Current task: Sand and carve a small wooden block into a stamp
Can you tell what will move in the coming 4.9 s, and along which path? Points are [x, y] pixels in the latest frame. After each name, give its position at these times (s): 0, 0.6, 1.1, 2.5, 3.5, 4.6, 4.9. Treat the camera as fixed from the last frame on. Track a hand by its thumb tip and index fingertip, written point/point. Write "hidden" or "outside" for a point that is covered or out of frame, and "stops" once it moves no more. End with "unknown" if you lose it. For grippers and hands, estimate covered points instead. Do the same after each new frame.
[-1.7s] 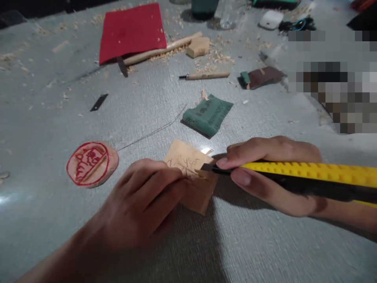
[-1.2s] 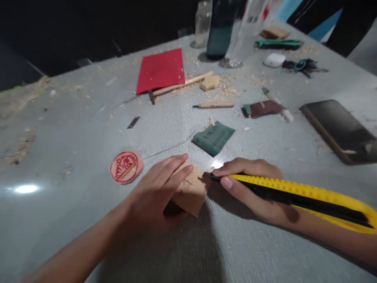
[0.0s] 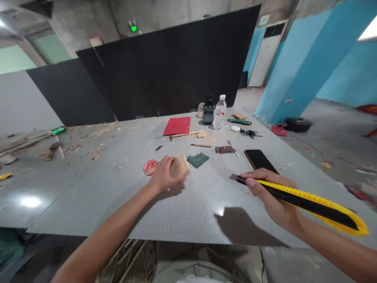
small square wooden block: [179, 167] [182, 177] [179, 167] [179, 167] [178, 158] [177, 167] [176, 165]
yellow and black utility knife: [292, 197] [266, 197] [229, 148] [203, 153] [203, 159] [199, 164] [199, 163]
left hand: [178, 166]/[178, 166] [186, 191]/[182, 172] [152, 188]/[144, 165] [179, 159]/[184, 156] [183, 167]/[187, 162] [179, 171]/[185, 168] [179, 170]/[184, 167]
right hand: [245, 178]/[241, 178] [231, 180]/[226, 180] [203, 143]/[201, 147] [191, 148]/[196, 149] [193, 155]/[192, 159] [186, 161]/[187, 166] [187, 161]/[187, 166]

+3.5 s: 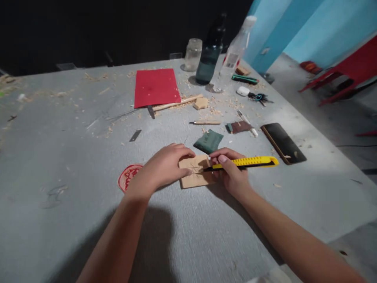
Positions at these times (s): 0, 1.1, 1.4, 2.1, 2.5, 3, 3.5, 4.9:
small square wooden block: [197, 171] [200, 192] [196, 186] [195, 177] [193, 177] [195, 178] hidden [197, 180]
yellow and black utility knife: [243, 164] [236, 173] [236, 172] [234, 173] [232, 181] [233, 192] [227, 212] [236, 167]
left hand: [193, 170]/[198, 160] [188, 178]/[194, 168] [189, 177]/[192, 168] [192, 175]/[192, 169] [196, 165]/[191, 163] [194, 176]/[194, 170] unknown
right hand: [219, 155]/[213, 159] [206, 167]/[207, 174] [206, 167]/[207, 174] [210, 166]/[211, 175] [211, 173]/[210, 181] [214, 181]/[207, 183] [212, 195]/[207, 202] [209, 166]/[210, 175]

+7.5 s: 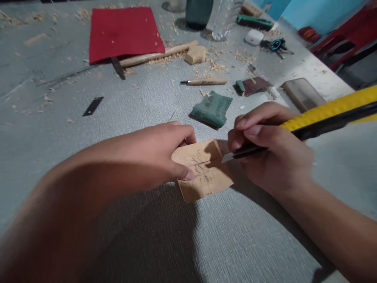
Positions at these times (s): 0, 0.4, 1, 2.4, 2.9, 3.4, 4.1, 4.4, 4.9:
yellow and black utility knife: [315, 123] [300, 147] [302, 129] [295, 139] [291, 134] [307, 137] [297, 153] [282, 133] [287, 149]
right hand: [231, 134]/[236, 136] [200, 160]/[207, 164] [214, 140]/[217, 143] [207, 153]/[215, 156] [211, 150]/[218, 149] [222, 141]/[226, 142] [202, 162]/[207, 161] [200, 155]/[207, 156] [198, 160]/[210, 163]

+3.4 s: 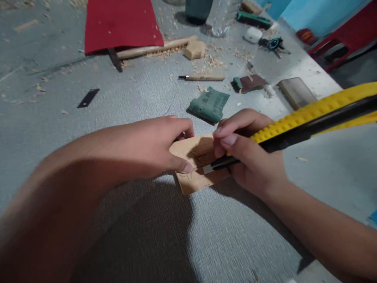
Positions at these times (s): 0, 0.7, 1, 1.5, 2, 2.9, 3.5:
yellow and black utility knife: [300, 126] [290, 142] [277, 124] [281, 138] [275, 142] [283, 109] [290, 138]
right hand: [219, 132]/[223, 132] [199, 152]/[203, 153] [197, 146]/[204, 148] [195, 150]/[206, 154] [193, 160]/[205, 159] [213, 137]/[218, 136] [196, 153]/[200, 156]

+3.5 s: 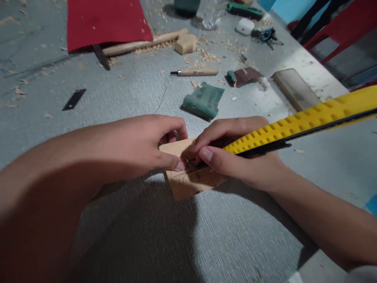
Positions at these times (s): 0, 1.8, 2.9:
yellow and black utility knife: [289, 130] [286, 129] [279, 137]

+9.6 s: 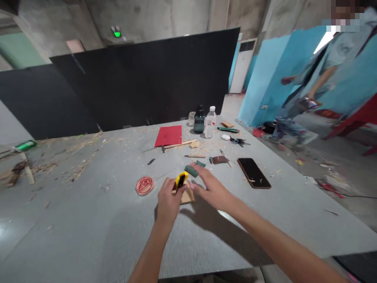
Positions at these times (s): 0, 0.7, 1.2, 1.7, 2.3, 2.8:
small square wooden block: [187, 194] [181, 192] stops
yellow and black utility knife: [181, 181] [191, 177] [194, 179] stops
left hand: [184, 183]/[181, 186] [179, 192]/[172, 174] [183, 207]/[178, 181] [185, 208]/[182, 182] stops
right hand: [191, 184]/[189, 165] [179, 182]/[178, 179] [180, 185]/[180, 185] [179, 191]/[181, 192] [180, 193]/[186, 197] [181, 193]/[185, 194]

